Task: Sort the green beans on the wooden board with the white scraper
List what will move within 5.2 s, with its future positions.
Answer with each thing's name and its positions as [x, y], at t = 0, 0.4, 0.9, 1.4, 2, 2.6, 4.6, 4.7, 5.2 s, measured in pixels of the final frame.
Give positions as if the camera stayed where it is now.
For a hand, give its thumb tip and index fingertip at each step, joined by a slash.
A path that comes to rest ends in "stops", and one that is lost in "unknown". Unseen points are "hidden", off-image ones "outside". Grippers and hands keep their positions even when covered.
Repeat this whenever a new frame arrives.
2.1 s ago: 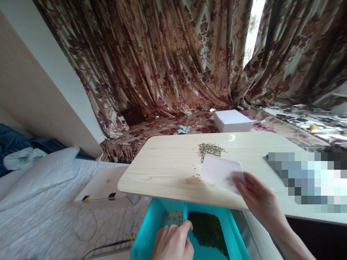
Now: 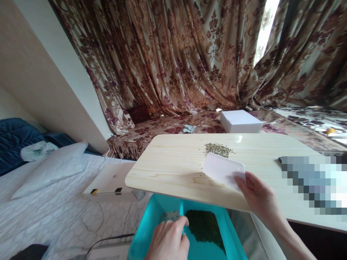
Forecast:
white plastic scraper: hidden [218, 175] [217, 191] [215, 176] [214, 162] [212, 170] hidden [245, 174] [237, 179]
teal divided plastic bin: [182, 230] [181, 228] [182, 230] [185, 228] [181, 227] [179, 226] [224, 241] [227, 242] [230, 240]
left hand: [181, 234]/[188, 224] [179, 233]/[187, 223] [180, 232]/[187, 222] [183, 230]/[190, 222] [179, 226]/[188, 218] [178, 225]/[186, 217] [225, 253]/[226, 251] [230, 253]/[230, 254] [234, 255]/[233, 255]

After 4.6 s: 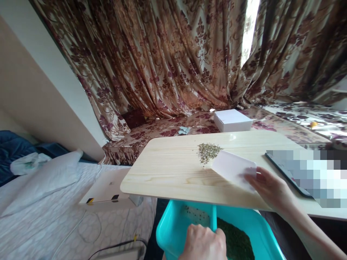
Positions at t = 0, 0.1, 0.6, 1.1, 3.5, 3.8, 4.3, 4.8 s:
white plastic scraper: hidden [232, 171] [224, 176] [224, 180] [221, 171] [215, 186] hidden hidden
left hand: [215, 247]/[217, 247] [219, 247]/[221, 249] [223, 249]/[224, 249] [222, 247]/[224, 247] [220, 245]/[221, 246] [219, 243]/[221, 244] [218, 245]/[220, 246] [217, 246]/[220, 247]

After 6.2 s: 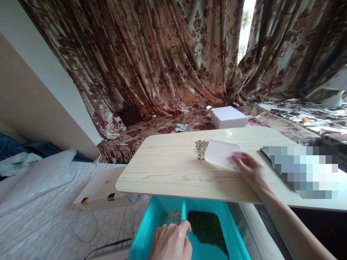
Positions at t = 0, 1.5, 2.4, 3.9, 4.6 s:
white plastic scraper: [223, 154] [223, 156] [223, 159] [217, 159] [216, 161]
right hand: [232, 156]/[232, 154] [234, 157]/[234, 155] [236, 158]/[234, 157] [228, 161]/[226, 158] [227, 162]/[225, 160]

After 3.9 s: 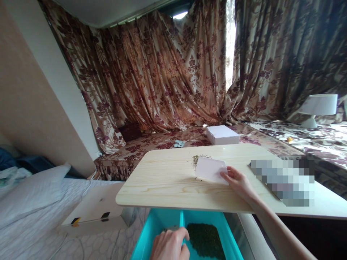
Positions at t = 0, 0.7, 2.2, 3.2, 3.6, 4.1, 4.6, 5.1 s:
white plastic scraper: [211, 170] [211, 172] [201, 175] [223, 171] [216, 170] [215, 172] [212, 169] [214, 171]
teal divided plastic bin: [183, 239] [182, 243] [173, 240] [195, 239] [201, 238] [200, 241] [192, 239] [188, 240]
left hand: [180, 246]/[187, 238] [180, 244]/[188, 237] [170, 240]/[178, 235] [194, 250]/[201, 244] [200, 252]/[206, 248] [198, 251]/[205, 247] [189, 247]/[198, 242] [186, 243]/[194, 238]
right hand: [220, 172]/[220, 170] [219, 172]/[219, 172] [209, 174]/[209, 175] [233, 172]/[233, 171] [225, 170]/[224, 169] [225, 171]/[224, 170] [222, 170]/[221, 168] [224, 172]/[224, 171]

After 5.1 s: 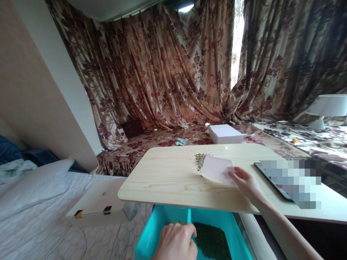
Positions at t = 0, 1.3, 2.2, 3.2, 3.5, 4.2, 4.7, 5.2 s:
white plastic scraper: [218, 170] [216, 172] [212, 172] [226, 176] [222, 167] [215, 168] stops
teal divided plastic bin: [190, 237] [187, 236] [184, 235] [185, 236] [195, 237] [193, 236] [192, 238] [193, 246]
left hand: [188, 240]/[196, 236] [185, 240]/[192, 235] [181, 237]/[189, 233] [182, 239]/[190, 234] [193, 246]/[201, 241] [191, 245]/[199, 240] [191, 243]/[199, 239] [189, 241]/[196, 239]
right hand: [228, 171]/[227, 170] [226, 172]/[225, 171] [222, 172]/[221, 171] [237, 180]/[236, 177] [231, 170]/[232, 169] [225, 169]/[224, 168] stops

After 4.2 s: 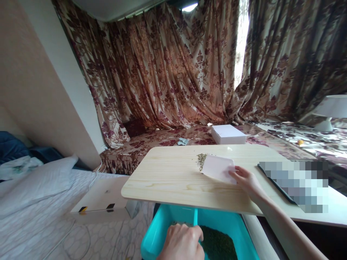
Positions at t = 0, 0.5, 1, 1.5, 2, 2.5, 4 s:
white plastic scraper: [219, 169] [218, 169] [219, 169] [218, 168] [218, 170] [218, 171] [208, 176]
teal divided plastic bin: [196, 236] [195, 238] [196, 246] [194, 248] [193, 249] [192, 247] [179, 238]
left hand: [194, 245]/[202, 241] [194, 242]/[201, 239] [192, 241]/[199, 239] [192, 239]/[199, 237] [191, 238]/[197, 236] [189, 237]/[196, 235] [177, 235]/[185, 231]
right hand: [228, 170]/[228, 169] [229, 171]/[229, 170] [229, 171]/[228, 170] [228, 170]/[228, 169] [229, 171]/[228, 170] [228, 173]/[228, 171] [217, 175]/[218, 178]

